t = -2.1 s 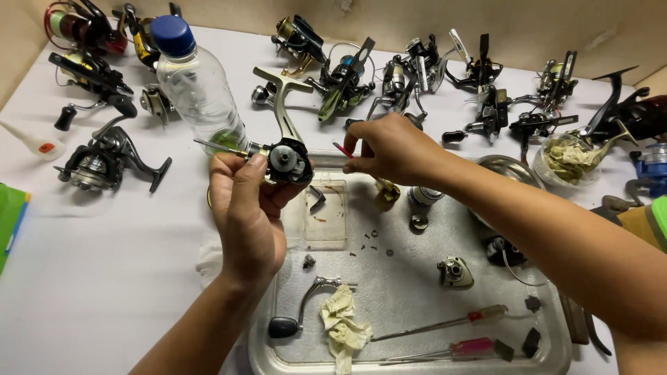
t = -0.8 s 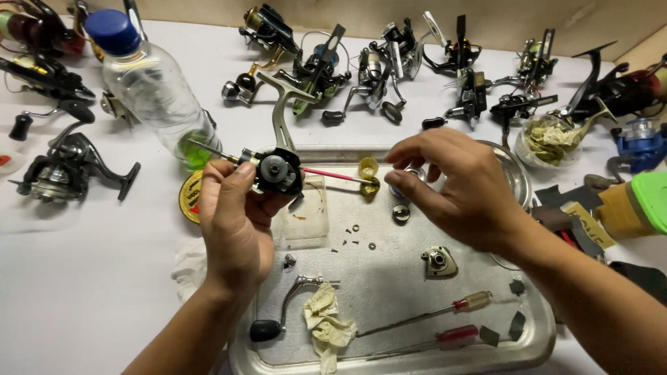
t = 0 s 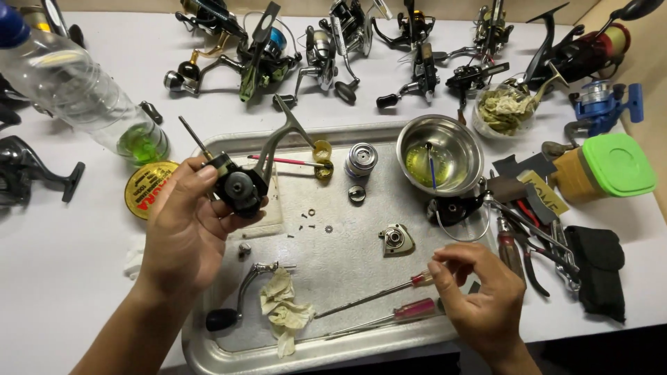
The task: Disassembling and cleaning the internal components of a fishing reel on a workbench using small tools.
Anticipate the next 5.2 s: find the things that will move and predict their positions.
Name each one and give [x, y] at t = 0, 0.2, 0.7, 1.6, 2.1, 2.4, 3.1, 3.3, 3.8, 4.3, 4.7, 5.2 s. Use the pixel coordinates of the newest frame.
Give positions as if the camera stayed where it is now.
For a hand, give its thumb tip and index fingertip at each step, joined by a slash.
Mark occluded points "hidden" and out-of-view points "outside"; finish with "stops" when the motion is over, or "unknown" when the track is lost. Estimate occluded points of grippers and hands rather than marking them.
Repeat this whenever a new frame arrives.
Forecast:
olive-silver fishing reel body: [243, 184] [248, 222] [236, 264] [278, 281] [293, 289] [293, 282] [302, 284] [299, 284] [299, 284] [310, 293] [313, 295] [317, 295]
reel side cover plate: [396, 240] [396, 240] [396, 240] [396, 240] [396, 240] [396, 240] [396, 240] [394, 241] [393, 254] [344, 299] [414, 282] [410, 285]
left hand: [212, 175]/[214, 169] [210, 220]/[209, 210] [200, 279]/[193, 262] [256, 297]/[246, 285] [270, 307]/[258, 291] [269, 295]/[262, 283] [276, 291]/[270, 281] [274, 293]/[269, 283] [277, 299]/[273, 281] [289, 315]/[276, 298] [293, 317]/[276, 301] [297, 315]/[281, 302]
right hand: [436, 263]/[438, 255] [432, 266]/[437, 263] [416, 270]/[416, 267] [410, 273]/[411, 268] [412, 271]/[408, 266] [409, 273]/[404, 269] [402, 254]/[396, 223] [396, 262]/[381, 224] [389, 270]/[383, 245] [331, 313]/[324, 286] [428, 294]/[399, 262] [427, 278]/[394, 265]

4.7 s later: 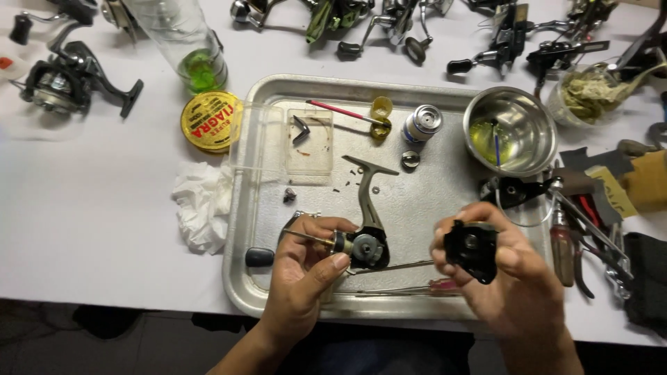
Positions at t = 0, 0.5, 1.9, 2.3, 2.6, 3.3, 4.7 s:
olive-silver fishing reel body: [366, 243] [369, 244] [383, 254] [380, 255] [380, 254] [378, 253] [423, 265]
reel side cover plate: [472, 249] [455, 256] [461, 271] [460, 269] [464, 266] [459, 271] [435, 279]
left hand: [343, 260]/[327, 242] [346, 260]/[330, 244] [370, 257]/[355, 253] [372, 252]/[356, 249] [369, 247]/[356, 244] [367, 248]/[355, 242] [399, 275]/[388, 258]
right hand: [502, 257]/[466, 224] [483, 249]/[445, 232] [485, 260]/[447, 245] [488, 260]/[450, 244] [492, 259]/[457, 243] [485, 262]/[450, 249] [422, 291]/[451, 266]

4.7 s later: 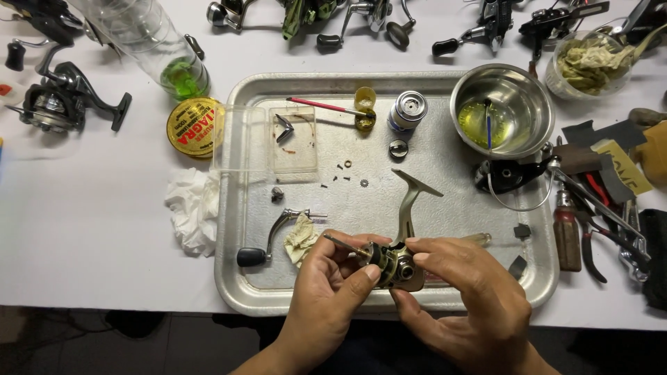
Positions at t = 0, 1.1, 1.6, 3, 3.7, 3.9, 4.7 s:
olive-silver fishing reel body: [396, 257] [395, 257] [393, 255] [382, 159] [384, 138] [383, 145] [384, 150]
reel side cover plate: [406, 271] [406, 268] [404, 265] [386, 169] [385, 148] [385, 155] [388, 159]
left hand: [374, 268]/[364, 251] [377, 268]/[368, 250] [373, 268]/[364, 251] [375, 184]/[346, 161] [379, 151]/[361, 134] [376, 161]/[366, 139] [376, 172]/[367, 139]
right hand: [395, 283]/[419, 257] [395, 281]/[424, 255] [393, 280]/[410, 248] [397, 176]/[396, 158] [393, 164]/[400, 150] [392, 166]/[399, 155] [395, 174]/[407, 155]

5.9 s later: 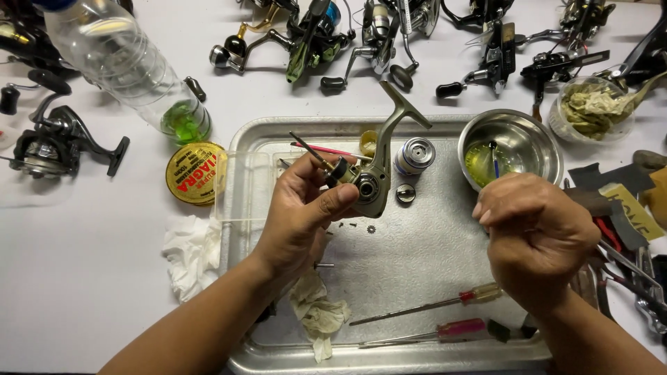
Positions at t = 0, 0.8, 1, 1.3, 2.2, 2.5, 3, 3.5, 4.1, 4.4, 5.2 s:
olive-silver fishing reel body: [369, 182] [394, 214] [394, 213] [392, 214] [391, 211] [386, 207] [411, 249] [384, 210] [341, 160] stops
reel side cover plate: [369, 191] [392, 226] [393, 223] [391, 223] [389, 222] hidden hidden hidden [339, 168] stops
left hand: [354, 192]/[349, 168] [385, 221]/[393, 177] [381, 210]/[395, 174] [379, 211]/[395, 175] [378, 211]/[387, 185] [388, 233]/[388, 190] [409, 287]/[388, 251] [391, 239]/[380, 196] [318, 162]/[314, 152] [318, 160]/[314, 153] [323, 166]/[315, 154]
right hand: [501, 211]/[486, 226] [456, 194]/[444, 176] [457, 193]/[447, 179] [457, 192]/[446, 180] [464, 192]/[451, 180] [468, 208]/[462, 184] [476, 287]/[477, 273] [464, 221]/[493, 179] [476, 198]/[483, 191] [450, 203]/[453, 205] [442, 207]/[444, 208]

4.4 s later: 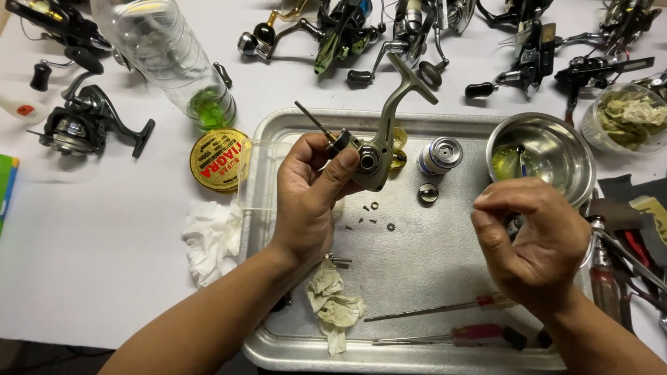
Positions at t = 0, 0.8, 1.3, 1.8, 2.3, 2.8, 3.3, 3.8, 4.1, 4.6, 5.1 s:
olive-silver fishing reel body: [371, 156] [374, 158] [369, 150] [356, 146] [363, 152] [380, 183] [392, 203] [390, 208] [394, 206] [396, 196] [394, 196]
reel side cover plate: [368, 164] [372, 165] [368, 158] [357, 153] [372, 159] hidden hidden hidden hidden hidden [407, 203]
tiny dark screw: [373, 221] [373, 221] [373, 221] [373, 221] [394, 218] [425, 215] hidden hidden hidden hidden hidden
left hand: [351, 154]/[345, 147] [356, 160]/[346, 147] [353, 157]/[341, 145] [342, 155]/[331, 142] [368, 178]/[336, 147] [396, 212]/[364, 179] [413, 227]/[378, 201] [417, 230]/[384, 203] [415, 232]/[385, 201] [413, 226]/[385, 189] [407, 222]/[375, 186]
right hand: [482, 206]/[484, 208] [473, 209]/[475, 210] [443, 218]/[444, 210] [385, 228]/[389, 221] [373, 214]/[381, 223] [432, 216]/[442, 215] [412, 208]/[422, 202] [411, 206]/[420, 200] [410, 202]/[416, 191] [510, 232]/[508, 231] [511, 314]/[500, 305]

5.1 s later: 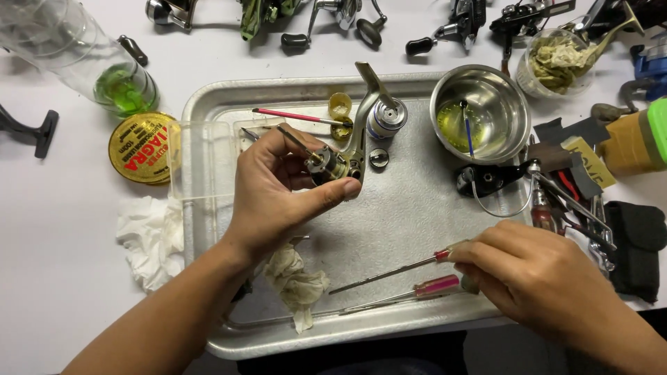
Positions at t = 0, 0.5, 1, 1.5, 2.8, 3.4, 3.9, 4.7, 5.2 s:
olive-silver fishing reel body: [339, 164] [337, 167] [337, 169] [336, 170] [338, 180] [339, 182] [340, 182] [342, 185] [344, 191]
long screwdriver with clear and red handle: [409, 268] [409, 267] [411, 267] [470, 258] [477, 232] [480, 234] [477, 232] [470, 229] [471, 231]
left hand: [354, 189]/[319, 156] [355, 191]/[318, 161] [356, 195]/[321, 162] [358, 194]/[323, 167] [367, 202]/[328, 183] [365, 205]/[323, 184] [368, 204]/[327, 184] [369, 205]/[328, 186] [369, 209]/[336, 189]
right hand: [464, 264]/[453, 257] [450, 268]/[445, 260] [442, 262]/[440, 245] [511, 272]/[502, 258] [524, 262]/[522, 246] [531, 268]/[536, 248] [526, 264]/[531, 244] [511, 257]/[501, 266] [499, 258]/[516, 241]

